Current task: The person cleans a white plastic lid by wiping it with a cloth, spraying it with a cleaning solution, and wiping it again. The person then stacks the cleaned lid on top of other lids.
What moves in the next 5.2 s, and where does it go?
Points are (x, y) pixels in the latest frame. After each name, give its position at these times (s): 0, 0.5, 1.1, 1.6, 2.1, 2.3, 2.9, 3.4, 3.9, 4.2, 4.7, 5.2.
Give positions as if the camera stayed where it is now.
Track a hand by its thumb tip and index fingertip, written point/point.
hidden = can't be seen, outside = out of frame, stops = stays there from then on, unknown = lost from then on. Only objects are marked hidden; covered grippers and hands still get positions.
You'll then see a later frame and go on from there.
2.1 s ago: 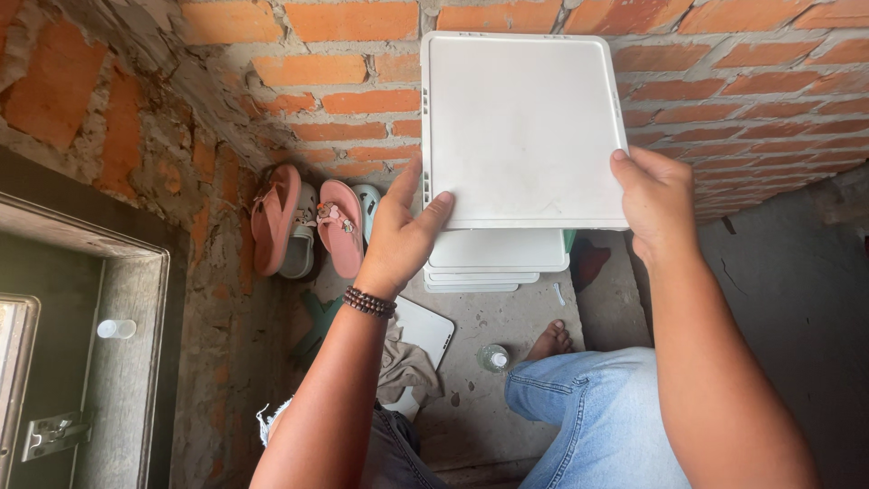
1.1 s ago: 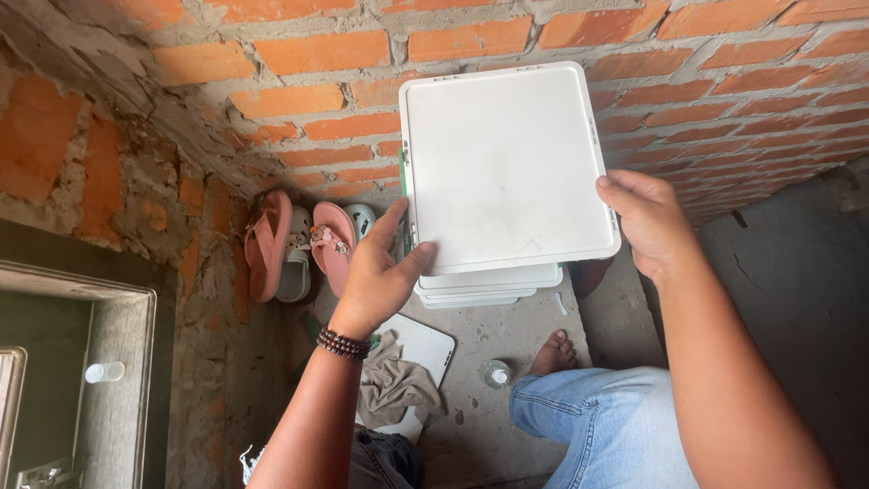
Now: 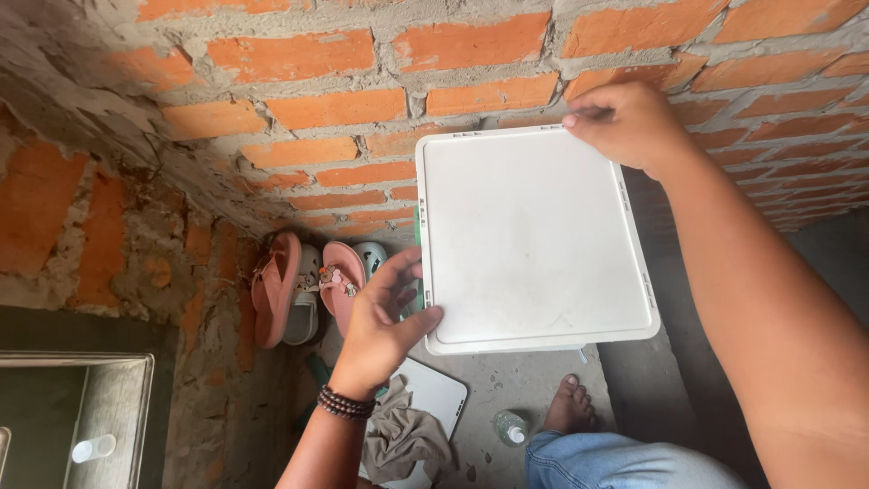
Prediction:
white square plastic lid: (531, 238) (533, 238) (537, 261) (540, 256) (532, 244) (537, 249) (538, 248) (587, 234) (555, 246) (541, 252) (543, 240) (543, 248)
left hand: (437, 312)/(426, 257) (409, 211)/(408, 182) (457, 182)/(458, 176) (454, 158)/(462, 158) (470, 162)/(475, 145) (474, 158)/(482, 145) (474, 159)/(480, 145) (492, 157)/(491, 142) (490, 166)/(486, 151) (477, 157)/(484, 142) (431, 110)/(467, 120) (467, 132)/(469, 140)
right hand: (571, 125)/(577, 111) (575, 121)/(568, 122) (584, 132)/(577, 128) (582, 130)/(577, 129) (511, 135)/(510, 129) (500, 133)/(499, 135) (508, 137)/(504, 138) (536, 121)/(529, 127) (518, 134)/(517, 137) (507, 136)/(506, 142) (503, 121)/(500, 123) (502, 131)/(501, 123)

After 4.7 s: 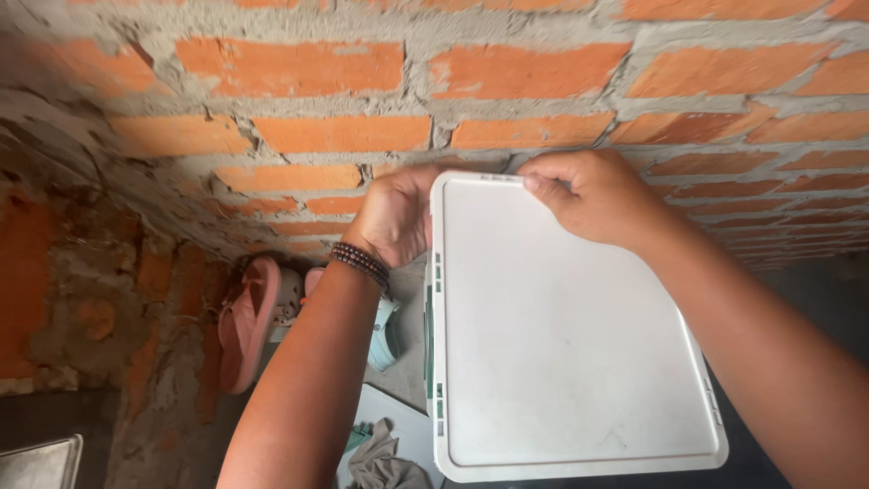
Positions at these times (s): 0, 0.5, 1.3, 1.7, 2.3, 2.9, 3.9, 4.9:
white square plastic lid: (568, 323) (564, 326) (533, 310) (533, 318) (527, 312) (534, 312) (556, 265) (547, 304)
left hand: (442, 164)/(482, 176) (480, 189)/(479, 194) (465, 197)/(459, 194) (468, 204)/(462, 199) (465, 205)/(460, 200) (470, 200)/(462, 193) (484, 190)/(473, 181) (475, 221)/(470, 202)
right hand: (525, 181)/(518, 180) (523, 193)/(519, 181) (574, 193)/(573, 190) (571, 199)/(563, 191) (566, 203)/(562, 191) (572, 199)/(568, 185) (595, 166)/(586, 151) (533, 207)/(528, 194)

